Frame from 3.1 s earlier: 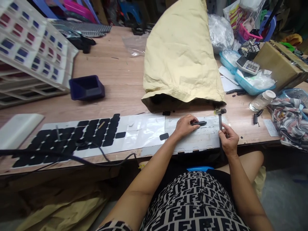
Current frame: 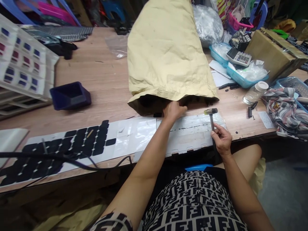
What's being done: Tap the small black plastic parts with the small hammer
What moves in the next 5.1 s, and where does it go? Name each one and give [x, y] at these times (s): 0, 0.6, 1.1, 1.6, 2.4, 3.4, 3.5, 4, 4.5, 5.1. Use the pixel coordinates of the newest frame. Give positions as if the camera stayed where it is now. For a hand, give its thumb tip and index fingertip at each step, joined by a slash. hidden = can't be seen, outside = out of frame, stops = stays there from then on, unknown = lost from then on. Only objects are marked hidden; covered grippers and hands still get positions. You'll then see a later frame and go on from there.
small hammer: [212, 123] [205, 126] [199, 128] [209, 121] [216, 120] [214, 121] [214, 121] [212, 122] [196, 129] [204, 124]
slim black plastic part: hidden hidden hidden hidden hidden [187, 103] [189, 108] [191, 123] stops
left hand: [188, 108]/[185, 108] [192, 125]/[192, 122] [193, 125]/[191, 122] [193, 125]/[191, 122] [200, 159]/[200, 158] [189, 105]/[187, 106] [189, 112]/[187, 110] [192, 125]/[192, 121] stops
right hand: [212, 132]/[212, 123] [207, 134]/[205, 125] [202, 135]/[199, 127] [210, 130]/[209, 121] [216, 127]/[216, 120] [214, 128]/[214, 120] [214, 128]/[214, 120] [212, 130]/[212, 122] [200, 136]/[196, 128] [206, 131]/[205, 123]

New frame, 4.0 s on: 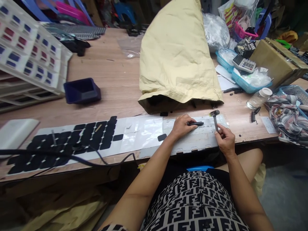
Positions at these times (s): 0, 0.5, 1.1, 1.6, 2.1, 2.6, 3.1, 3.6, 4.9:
small hammer: [216, 124] [201, 130] [209, 125] [219, 120] [218, 122] [217, 121] [218, 122] [215, 124] [221, 123]
slim black plastic part: [195, 124] [194, 123] [195, 123] [207, 153] hidden hidden hidden hidden hidden
slim black plastic part: hidden hidden hidden hidden hidden [194, 103] [197, 114] [199, 123] [201, 127]
left hand: [197, 126]/[196, 123] [196, 126]/[194, 124] [196, 126]/[194, 124] [208, 156]/[209, 153] [205, 159]/[202, 154] [192, 109]/[196, 102] [195, 116]/[196, 114] [199, 127]/[198, 123] [202, 132]/[201, 129]
right hand: [216, 132]/[216, 124] [205, 137]/[201, 129] [211, 132]/[209, 124] [219, 127]/[219, 120] [218, 128]/[218, 122] [217, 128]/[217, 122] [217, 128]/[217, 122] [215, 131]/[214, 123] [220, 129]/[221, 122]

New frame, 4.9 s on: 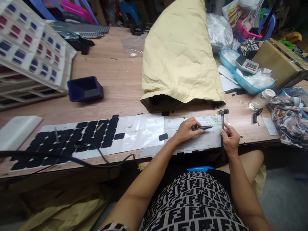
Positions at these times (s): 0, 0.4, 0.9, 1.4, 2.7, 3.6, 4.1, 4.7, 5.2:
small hammer: [223, 124] [222, 124] [221, 125] [221, 125] [207, 127] [222, 122] [225, 123] [225, 123] [221, 123]
slim black plastic part: hidden hidden hidden hidden [199, 121] [208, 162] hidden hidden hidden
slim black plastic part: hidden hidden hidden hidden hidden hidden hidden [209, 108] [197, 121]
left hand: [204, 132]/[202, 129] [207, 155]/[208, 153] [206, 115]/[205, 114] [202, 109]/[201, 108] [199, 124]/[198, 121] [211, 167]/[210, 164] [219, 152]/[217, 153] [210, 112]/[208, 111] [198, 124]/[198, 121]
right hand: [222, 129]/[223, 122] [221, 131]/[222, 123] [220, 131]/[221, 124] [221, 131]/[221, 124] [209, 135]/[207, 127] [220, 128]/[221, 122] [223, 129]/[225, 122] [223, 129]/[224, 122] [220, 130]/[221, 123]

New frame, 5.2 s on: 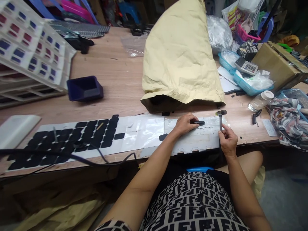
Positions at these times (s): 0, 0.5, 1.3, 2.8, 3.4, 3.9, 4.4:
small hammer: [221, 124] [203, 130] [221, 124] [221, 125] [218, 126] [203, 130] [215, 125]
left hand: [198, 125]/[198, 122] [199, 125]/[199, 122] [200, 125]/[199, 124] [177, 99]/[173, 100] [197, 125]/[197, 123] stops
right hand: [220, 132]/[221, 124] [207, 138]/[204, 129] [219, 130]/[220, 123] [221, 132]/[221, 125] [218, 134]/[218, 126] [207, 138]/[204, 130] [215, 133]/[215, 125]

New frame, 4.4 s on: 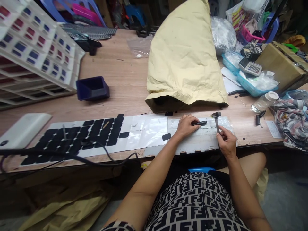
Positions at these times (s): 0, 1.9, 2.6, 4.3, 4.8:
left hand: [199, 125]/[199, 123] [178, 102]/[176, 105] [202, 127]/[202, 124] [209, 159]/[208, 157] [204, 150]/[204, 150]

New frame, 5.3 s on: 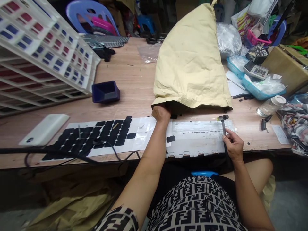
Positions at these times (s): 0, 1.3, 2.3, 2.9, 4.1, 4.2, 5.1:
small hammer: [224, 128] [219, 131] [218, 129] [226, 129] [224, 129] [224, 129] [211, 133]
slim black plastic part: hidden [204, 126] [203, 126] [219, 172] hidden hidden hidden
left hand: [169, 106]/[165, 106] [202, 128]/[202, 126] [202, 129]/[202, 126] [216, 176]/[217, 172] unknown
right hand: [223, 136]/[223, 129] [220, 139]/[219, 131] [219, 138]/[218, 130] [225, 136]/[225, 129] [224, 137]/[224, 130] [224, 137]/[224, 130] [214, 142]/[212, 133]

